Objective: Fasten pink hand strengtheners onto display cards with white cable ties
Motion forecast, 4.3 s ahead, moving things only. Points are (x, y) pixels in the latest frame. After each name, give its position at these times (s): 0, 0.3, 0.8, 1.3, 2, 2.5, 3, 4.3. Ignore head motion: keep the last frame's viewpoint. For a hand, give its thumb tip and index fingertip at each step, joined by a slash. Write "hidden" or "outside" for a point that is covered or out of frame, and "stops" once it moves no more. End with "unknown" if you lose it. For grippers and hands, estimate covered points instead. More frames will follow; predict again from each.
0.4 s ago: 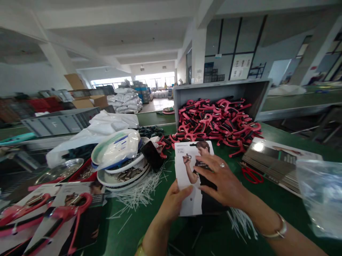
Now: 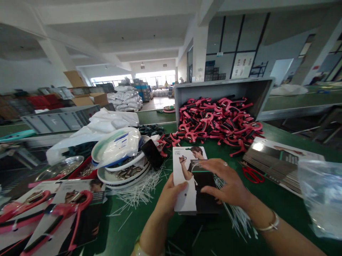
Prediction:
printed display card: (193, 179) (193, 179) (193, 179) (194, 177) (193, 172) (195, 173) (195, 173) (202, 164)
white cable tie: (197, 165) (197, 166) (197, 168) (198, 165) (193, 157) (198, 159) (196, 159) hidden
white cable tie: hidden hidden (231, 176) (223, 170) (217, 178) (216, 180) (207, 179) (203, 176)
right hand: (204, 188)/(202, 166) (237, 193)/(237, 193) (237, 185)/(238, 191) (227, 182)/(229, 186) (203, 178)/(205, 181) (205, 184)/(205, 186) (212, 179)/(212, 172) (214, 175)/(208, 170)

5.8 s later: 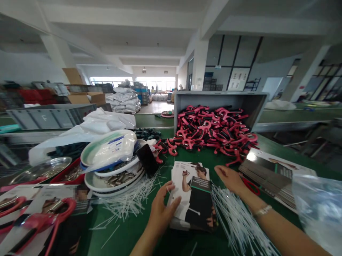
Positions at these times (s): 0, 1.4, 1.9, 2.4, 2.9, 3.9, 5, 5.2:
white cable tie: (199, 179) hidden hidden hidden (192, 184) (186, 181) (190, 179) (190, 179)
pink hand strengthener: hidden (190, 176) (190, 191) (192, 187) (193, 189) (188, 189) stops
left hand: (178, 196)/(176, 188) (182, 206)/(175, 184) (178, 202)/(181, 195) (191, 218)/(194, 202) (190, 208)/(192, 206) (182, 175)/(181, 170) (185, 178)/(192, 178) (185, 179)/(193, 179)
right hand: (217, 169)/(215, 169) (211, 187)/(195, 189) (214, 203)/(206, 209) (192, 188)/(188, 191) (191, 183)/(190, 187) (190, 187)/(188, 191) (190, 181)/(190, 186) (190, 181)/(190, 187)

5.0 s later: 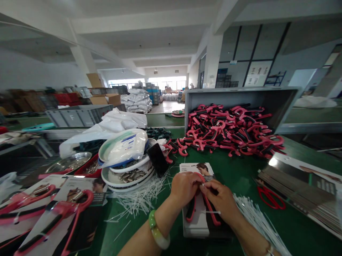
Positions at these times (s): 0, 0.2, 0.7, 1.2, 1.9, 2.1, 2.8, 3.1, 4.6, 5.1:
white cable tie: (202, 183) (202, 183) (203, 184) (202, 182) (199, 191) (202, 192) (197, 188) (197, 188) hidden hidden
white cable tie: (210, 212) (210, 212) (210, 212) (210, 212) (210, 212) (210, 212) (210, 212) (202, 217) (193, 204) (195, 206)
left hand: (196, 181)/(204, 182) (197, 182)/(204, 183) (201, 184)/(204, 185) (200, 179)/(205, 181) (196, 189)/(197, 184) (200, 189)/(197, 185) (182, 187)/(176, 177) (185, 207)/(185, 209) (186, 206)/(191, 204) (187, 207)/(192, 206)
right hand: (201, 186)/(201, 191) (201, 185)/(201, 192) (201, 187)/(201, 187) (199, 186)/(195, 181) (205, 198)/(202, 202) (207, 196)/(202, 201) (218, 220)/(212, 212) (207, 217)/(203, 220) (197, 210)/(198, 196) (196, 210)/(196, 193)

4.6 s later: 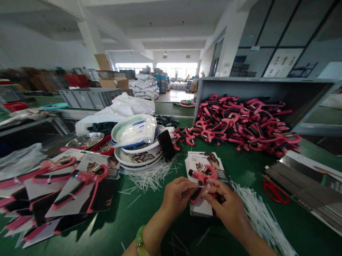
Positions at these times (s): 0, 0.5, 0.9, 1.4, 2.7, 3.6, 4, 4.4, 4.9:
printed display card: (208, 181) (208, 181) (208, 181) (208, 181) (208, 181) (208, 181) (219, 176) (220, 177) (229, 184)
white cable tie: (202, 187) (204, 189) (206, 190) (207, 174) (208, 172) (215, 177) (207, 180) (208, 183) (212, 191)
pink hand strengthener: (205, 180) (205, 180) (205, 180) (208, 171) (209, 171) (212, 173) (209, 172) (209, 173) (213, 178)
left hand: (195, 188)/(200, 187) (196, 189)/(201, 189) (197, 188)/(205, 189) (201, 173)/(208, 172) (204, 176)/(206, 175) (204, 185)/(204, 177) (198, 179)/(198, 175) (204, 181)/(200, 177) (205, 185)/(201, 184)
right hand: (205, 193)/(206, 182) (204, 193)/(205, 179) (205, 194)/(198, 176) (204, 175)/(203, 167) (224, 168)/(221, 171) (219, 178)/(214, 178) (213, 189)/(205, 191) (217, 189)/(211, 193) (265, 179)/(261, 179)

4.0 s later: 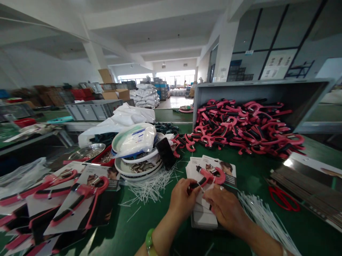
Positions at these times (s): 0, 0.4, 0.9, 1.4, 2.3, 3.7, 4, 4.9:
printed display card: (215, 185) (215, 186) (223, 192) (224, 194) (223, 194) hidden (218, 195) (181, 198)
white cable tie: hidden hidden (214, 183) (214, 183) (216, 185) hidden (211, 183) (178, 182)
white cable tie: (204, 190) (204, 192) (206, 199) (207, 196) (208, 190) hidden hidden hidden
pink hand strengthener: (209, 180) (209, 181) (215, 187) (217, 187) (218, 188) hidden (214, 189) (174, 192)
red scissors: (283, 198) (283, 198) (279, 195) (276, 192) (235, 197) (238, 198) (234, 193) (277, 203)
left hand: (198, 188)/(198, 184) (204, 189)/(200, 186) (205, 195)/(201, 193) (215, 196)/(215, 194) (216, 189)/(214, 196) unknown
right hand: (213, 198)/(205, 200) (216, 199)/(210, 203) (268, 184)/(264, 185) (273, 193)/(262, 181) (246, 200)/(233, 192) (234, 217)/(229, 200) (231, 212)/(223, 198) unknown

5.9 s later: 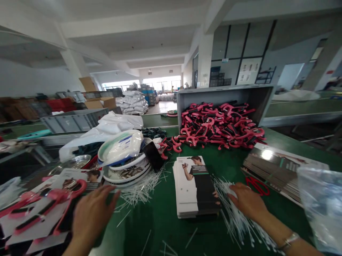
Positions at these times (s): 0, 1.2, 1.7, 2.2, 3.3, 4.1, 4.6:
printed display card: (196, 181) (193, 182) (192, 182) (187, 175) (192, 177) (200, 181) (195, 186)
white cable tie: hidden (215, 167) (209, 175) (205, 176) (207, 176) (205, 173) (196, 172)
left hand: (132, 193)/(129, 189) (188, 192)/(184, 177) (195, 179)/(191, 176) (190, 177)/(179, 165) (194, 181)/(190, 174) (191, 184)/(190, 175) (186, 184)/(187, 178)
right hand: (231, 193)/(229, 191) (224, 161)/(228, 163) (216, 170)/(222, 173) (215, 173)/(221, 176) (209, 176)/(211, 175) (218, 171)/(217, 168) unknown

